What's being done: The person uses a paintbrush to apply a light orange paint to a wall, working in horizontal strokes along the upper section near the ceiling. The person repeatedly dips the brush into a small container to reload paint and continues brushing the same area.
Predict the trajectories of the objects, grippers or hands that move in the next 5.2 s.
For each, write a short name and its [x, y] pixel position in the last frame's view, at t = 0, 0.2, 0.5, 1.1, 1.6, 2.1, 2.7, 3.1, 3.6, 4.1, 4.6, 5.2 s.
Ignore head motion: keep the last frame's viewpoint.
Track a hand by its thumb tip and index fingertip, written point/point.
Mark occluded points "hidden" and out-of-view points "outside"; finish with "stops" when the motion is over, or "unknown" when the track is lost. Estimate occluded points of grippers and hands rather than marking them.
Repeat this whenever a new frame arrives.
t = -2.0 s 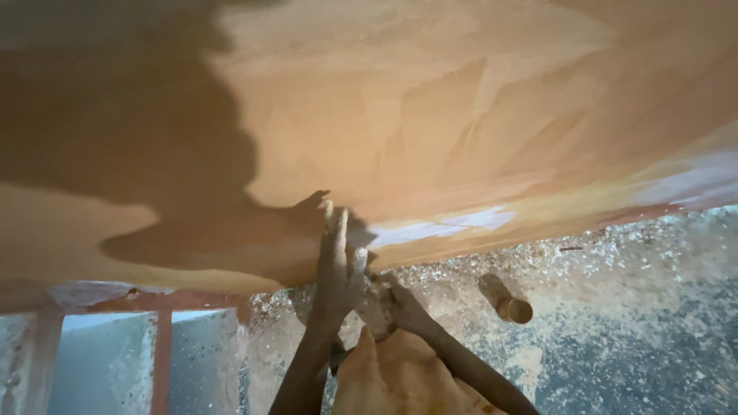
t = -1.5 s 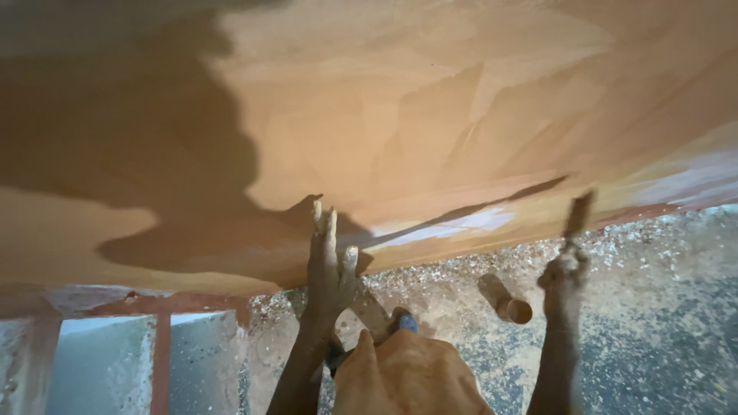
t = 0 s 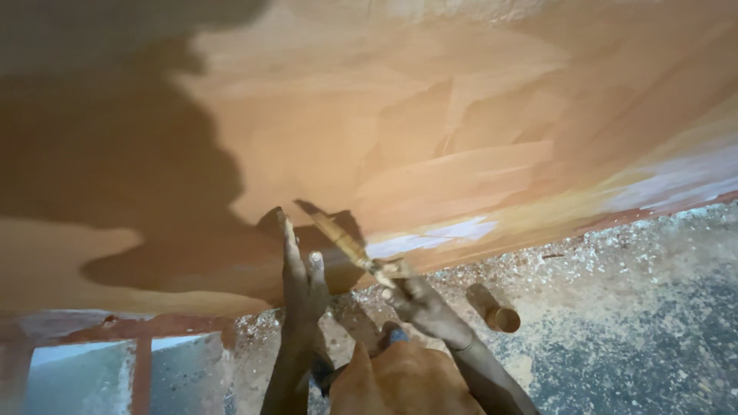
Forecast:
wide paintbrush: [352, 249] [477, 195] [602, 181] [419, 180] [571, 139] [308, 198] [369, 150] [149, 278] [144, 192] [210, 311] [209, 291] [364, 238]
left hand: [315, 254]/[286, 217] [313, 254]/[287, 220] [307, 253]/[281, 221] [305, 253]/[277, 221] [295, 255]/[268, 225] [269, 264]/[236, 236] [218, 279]/[189, 251] [156, 302]/[127, 274] [131, 317]/[105, 290] [157, 340]/[144, 316] [226, 331]/[237, 327] [338, 294]/[339, 255]
right hand: [397, 298]/[386, 269] [498, 243]/[486, 230] [561, 229]/[585, 202] [446, 250]/[439, 220] [536, 206]/[546, 181] [371, 266]/[359, 235] [354, 236]/[371, 208] [212, 314]/[209, 307] [172, 302]/[157, 251] [225, 340]/[228, 313] [232, 355]/[227, 318] [378, 156]/[352, 122]

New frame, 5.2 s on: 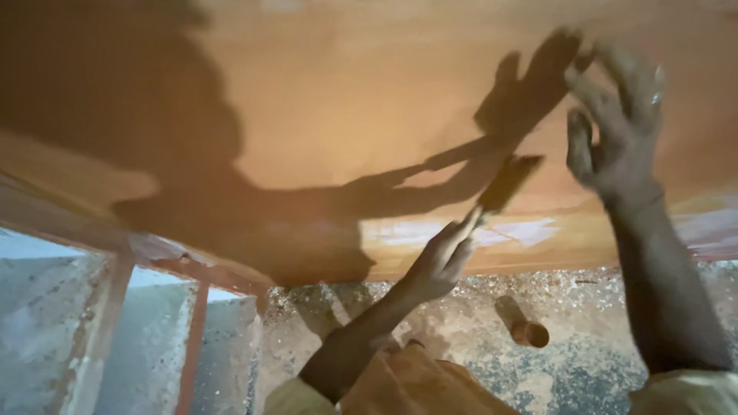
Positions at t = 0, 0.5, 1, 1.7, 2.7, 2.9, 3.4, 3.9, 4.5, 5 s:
wide paintbrush: [498, 194] [285, 207] [451, 205] [343, 239] [368, 242] [356, 239] [281, 246] [323, 230] [408, 227] [232, 230]
left hand: [464, 241]/[467, 207] [332, 242]/[331, 237] [439, 243]/[433, 218] [357, 259]/[351, 248] [356, 263]/[357, 248] [350, 267]/[355, 254] [288, 263]/[290, 260] [320, 256]/[328, 243] [390, 255]/[393, 233] [264, 260]/[264, 246]
right hand: [571, 107]/[564, 72] [566, 62]/[561, 17] [443, 74]/[424, 28] [427, 129]/[431, 90] [430, 127]/[433, 88] [431, 130]/[433, 92] stops

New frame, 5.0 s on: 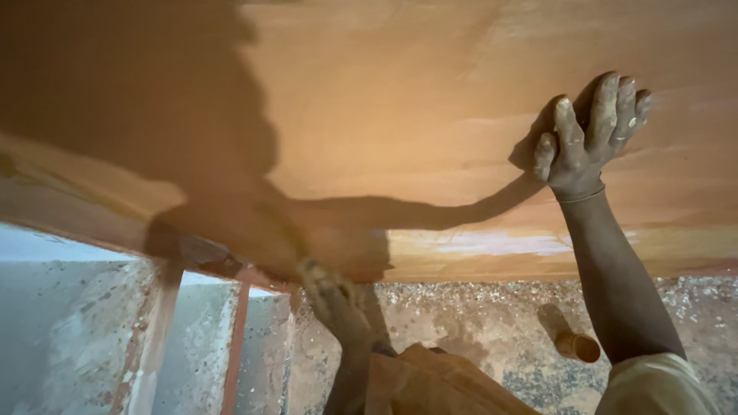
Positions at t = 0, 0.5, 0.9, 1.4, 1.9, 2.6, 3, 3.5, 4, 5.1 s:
wide paintbrush: [295, 242] [453, 221] [455, 219] [474, 217] [440, 205] [419, 202] [389, 260] [351, 220] [345, 250] [278, 275]
left hand: [331, 277]/[327, 260] [451, 275]/[443, 238] [446, 262]/[445, 237] [471, 277]/[479, 248] [435, 266]/[440, 238] [411, 270]/[417, 237] [389, 292]/[394, 276] [343, 279]/[352, 257] [340, 284]/[346, 275] [299, 306]/[279, 295]

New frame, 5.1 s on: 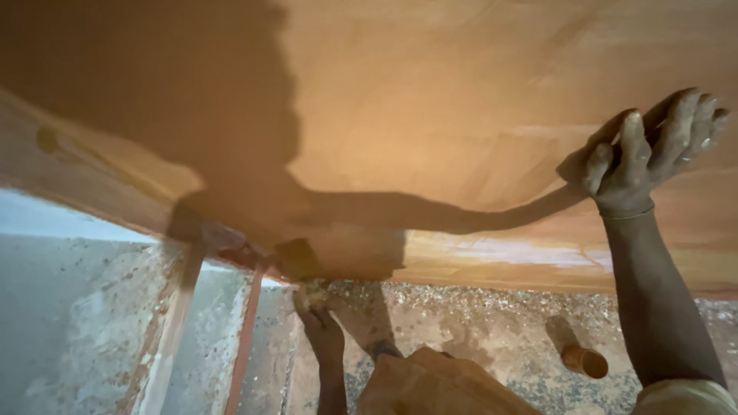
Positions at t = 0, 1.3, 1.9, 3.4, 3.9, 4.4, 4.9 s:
wide paintbrush: [301, 266] [386, 253] [372, 256] [670, 251] [371, 224] [684, 235] [393, 198]
left hand: [320, 299]/[300, 286] [404, 285]/[391, 269] [391, 290]/[378, 271] [625, 303]/[617, 264] [430, 279]/[413, 263] [633, 295]/[622, 255] [455, 267]/[422, 245]
right hand: [609, 150]/[634, 111] [607, 152]/[631, 108] [599, 149]/[617, 113] outside stops

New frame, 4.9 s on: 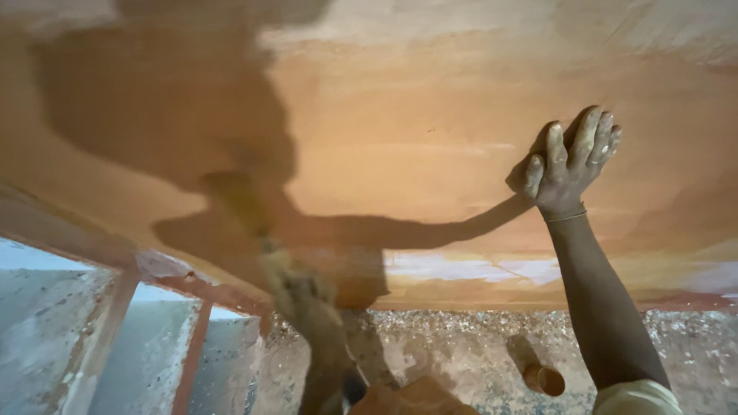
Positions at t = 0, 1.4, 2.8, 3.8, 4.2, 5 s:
wide paintbrush: [253, 217] [337, 151] [429, 265] [364, 272] [300, 267] [354, 265]
left hand: [306, 271]/[288, 255] [361, 226]/[344, 195] [404, 311]/[407, 291] [366, 295]/[366, 277] [289, 297]/[290, 281] [337, 299]/[345, 287]
right hand: [540, 159]/[560, 120] [541, 159]/[561, 120] [538, 156]/[557, 120] [412, 175]/[416, 136] [419, 174]/[423, 138] [417, 173]/[421, 139]

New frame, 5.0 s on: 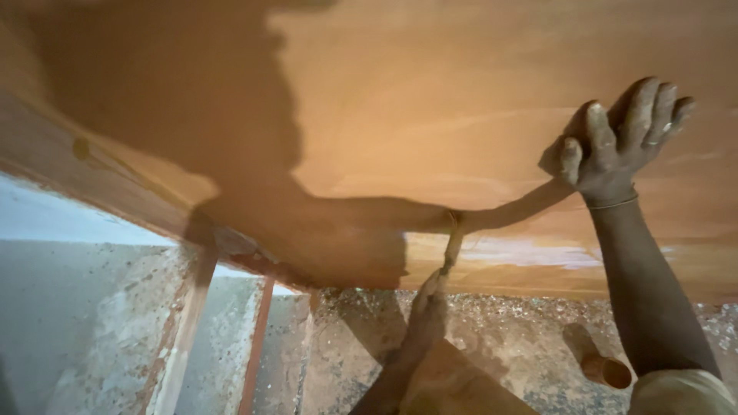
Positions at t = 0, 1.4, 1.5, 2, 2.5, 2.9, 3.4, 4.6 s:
wide paintbrush: [452, 250] [272, 242] [292, 233] [349, 273] [367, 183] [392, 277] [435, 189] [459, 202]
left hand: [438, 286]/[439, 272] [298, 285]/[281, 266] [305, 276]/[291, 253] [348, 305]/[342, 279] [351, 266]/[343, 237] [402, 309]/[389, 286] [417, 269]/[413, 234] [453, 272]/[452, 239]

